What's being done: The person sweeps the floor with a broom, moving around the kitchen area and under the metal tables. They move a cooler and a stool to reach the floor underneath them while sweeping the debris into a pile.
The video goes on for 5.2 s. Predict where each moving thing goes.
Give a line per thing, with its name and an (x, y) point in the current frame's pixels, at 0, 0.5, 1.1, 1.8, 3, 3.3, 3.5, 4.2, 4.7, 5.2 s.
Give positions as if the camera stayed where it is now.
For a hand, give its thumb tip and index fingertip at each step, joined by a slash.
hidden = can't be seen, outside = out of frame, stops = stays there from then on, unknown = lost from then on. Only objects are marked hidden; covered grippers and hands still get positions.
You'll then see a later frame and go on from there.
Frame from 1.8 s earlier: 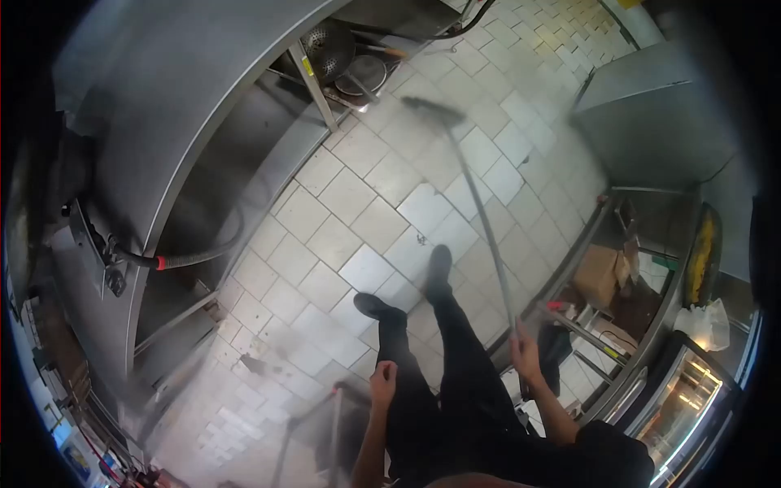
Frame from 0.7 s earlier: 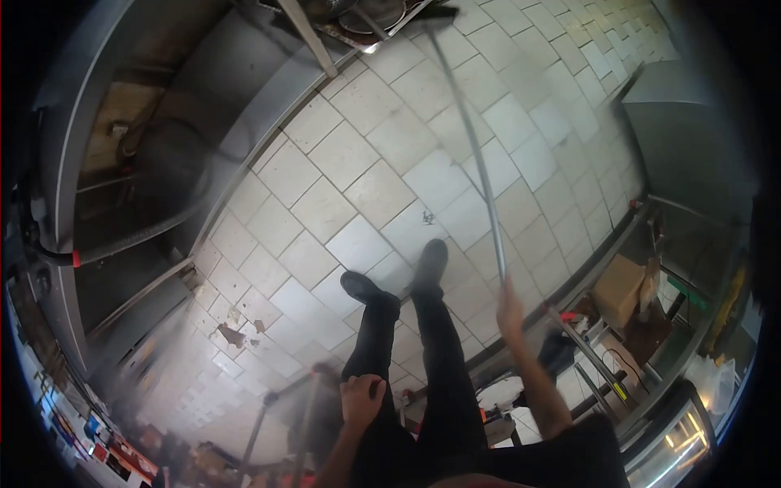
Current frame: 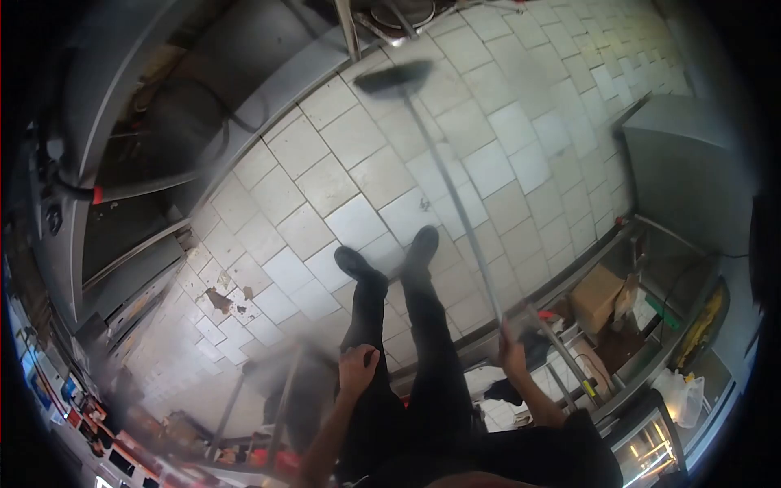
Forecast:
long-handled broom: (451, 189) (538, 138) (244, 411) (336, 314) (245, 455) (287, 276) (240, 317) (190, 426) (324, 287) (334, 192)
left hand: (377, 353)/(373, 353) (380, 357)/(377, 356) (339, 358)/(344, 357) (329, 392)/(336, 387) (307, 400)/(315, 396) (287, 397)/(296, 391) (286, 396)/(295, 392) (210, 387)/(230, 370) (316, 390)/(310, 380) (311, 385)/(308, 380)
right hand: (502, 339)/(506, 319) (588, 270)/(592, 251) (314, 477)/(325, 460) (430, 408)/(454, 388) outside (336, 346)/(345, 327) (287, 384)/(298, 358) outside (398, 427)/(405, 411) (363, 269)/(365, 256)

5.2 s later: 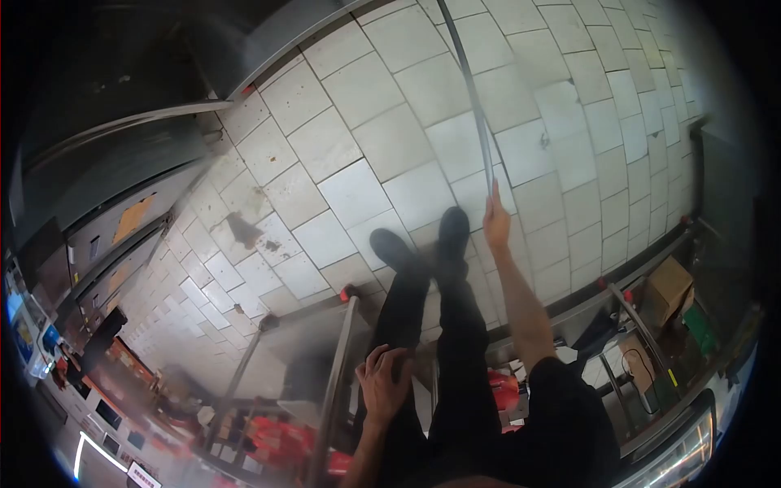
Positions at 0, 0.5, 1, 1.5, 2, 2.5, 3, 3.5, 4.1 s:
long-handled broom: (470, 85) (480, 186) (395, 111) (399, 141) (410, 179) (279, 225) (374, 345) (170, 458) (128, 431)
left hand: (410, 363)/(403, 353) (418, 366)/(413, 359) (408, 366)/(401, 359) (413, 370)/(411, 365) (412, 374)/(408, 370) (410, 375)/(412, 373) outside (240, 484)/(233, 479) (229, 473)/(225, 467)
right hand: (490, 196)/(498, 178) (527, 369)/(537, 349) (469, 264)/(470, 242) (491, 300)/(491, 279) (531, 345)/(527, 321) (418, 364)/(405, 337) outside/(589, 473) (190, 475)/outside (104, 449)/(117, 444)

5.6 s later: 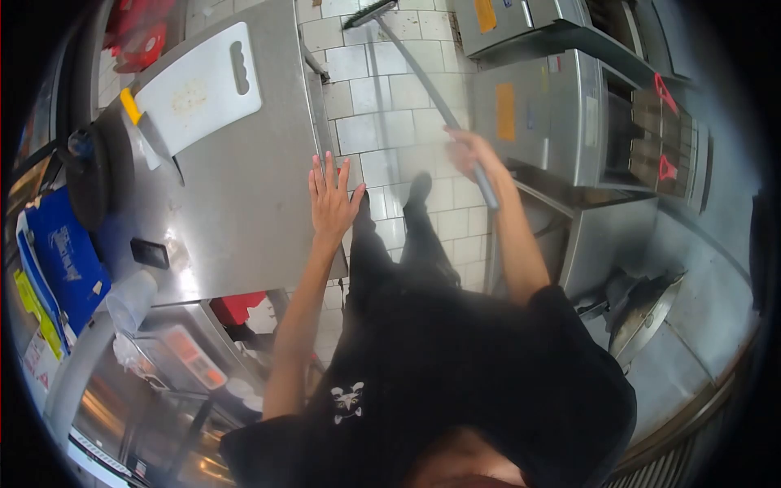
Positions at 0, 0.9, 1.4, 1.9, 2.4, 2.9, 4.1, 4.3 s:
long-handled broom: (430, 88) (459, 139) (464, 111) (445, 88) (439, 80) outside outside outside
left hand: (362, 185)/(347, 159) (445, 139)/(443, 145) (454, 111)/(451, 115) (459, 82)/(456, 80) (434, 78)/(431, 87) outside outside (428, 13)/(429, 21)
right hand: (455, 137)/(444, 130) (524, 121)/(546, 132) (574, 60)/(581, 95) (567, 68)/(574, 101) (515, 12)/(535, 39) outside outside outside

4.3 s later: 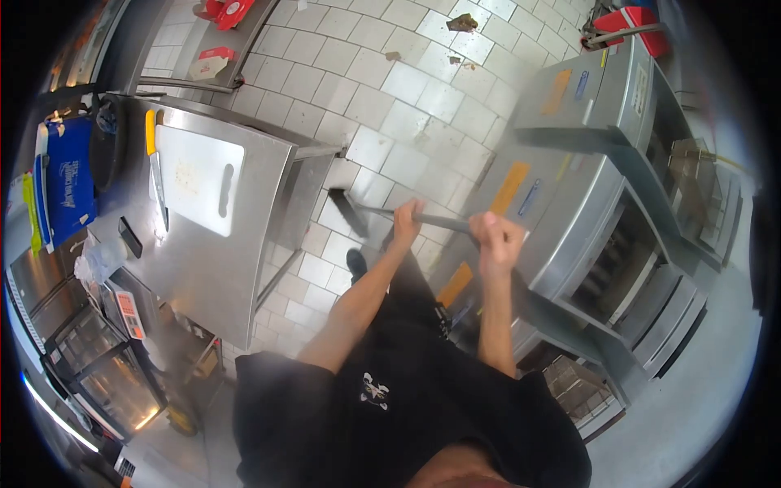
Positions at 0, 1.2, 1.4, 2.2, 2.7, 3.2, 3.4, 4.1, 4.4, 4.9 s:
long-handled broom: (421, 218) (490, 138) (534, 163) (474, 230) (547, 121) (529, 169) (527, 123) outside (541, 8) outside
left hand: (422, 201)/(419, 208) (498, 124)/(488, 129) (543, 166)/(526, 158) (461, 257)/(448, 245) (521, 138)/(520, 134) (497, 186)/(504, 189) (506, 151)/(497, 147) (533, 27)/(520, 30) (541, 47)/(522, 48) outside
right hand: (497, 214)/(496, 241) (499, 220)/(524, 243) (589, 336)/(560, 322) (512, 229)/(491, 229) (587, 188)/(562, 188) (566, 119)/(550, 135) (549, 50)/(539, 59) outside outside unknown

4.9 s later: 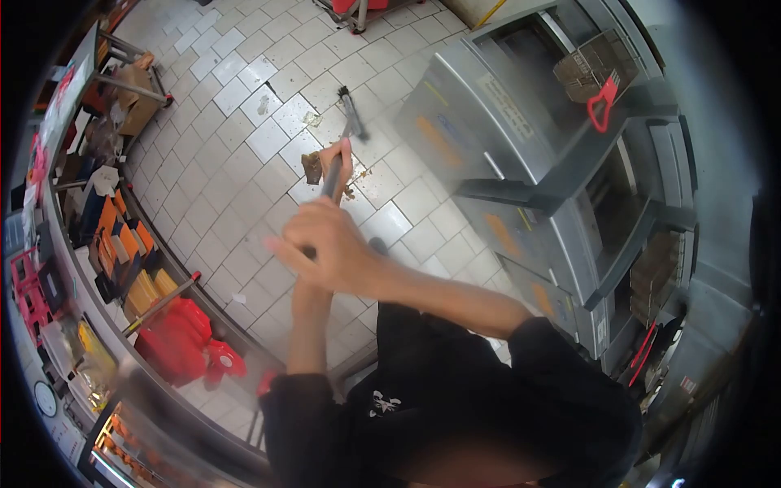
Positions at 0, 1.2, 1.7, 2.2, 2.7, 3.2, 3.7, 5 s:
long-handled broom: (334, 173) (375, 186) (401, 311) (399, 291) (342, 220) (379, 319) (343, 311) (344, 334)
left hand: (347, 143)/(346, 162) (409, 153)/(386, 171) (408, 277)/(414, 290) (396, 268)/(400, 266) (333, 164)/(346, 173) (369, 277)/(375, 279) (334, 264)/(343, 264) (363, 339)/(343, 338)
right hand: (275, 247)/(311, 255) (610, 304)/(554, 293) (375, 253)/(418, 266) (380, 286)/(405, 273) (394, 291)/(422, 277) (369, 293)/(410, 279) (354, 331)/(386, 318) (379, 334)/(382, 325)

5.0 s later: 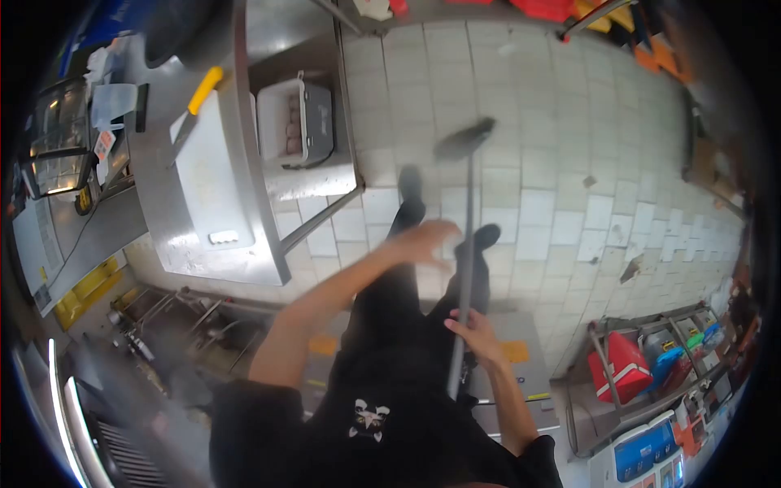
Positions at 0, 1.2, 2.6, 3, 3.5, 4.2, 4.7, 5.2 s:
long-handled broom: (469, 250) (474, 200) (420, 160) (509, 157) (405, 149) (436, 118) (444, 132) (383, 87)
left hand: (451, 269)/(459, 235) (280, 172)/(291, 185) (424, 214)/(429, 215) (395, 256)/(402, 255) (387, 287)/(391, 287) (383, 283)/(387, 282) (395, 293)/(395, 285) (397, 307)/(398, 305)
right hand: (457, 313)/(459, 312) (466, 302)/(464, 312) (488, 160)/(470, 150) (613, 205)/(597, 186) (474, 174)/(460, 159) (519, 169)/(511, 152) (515, 200)/(509, 185) (420, 121)/(415, 111)

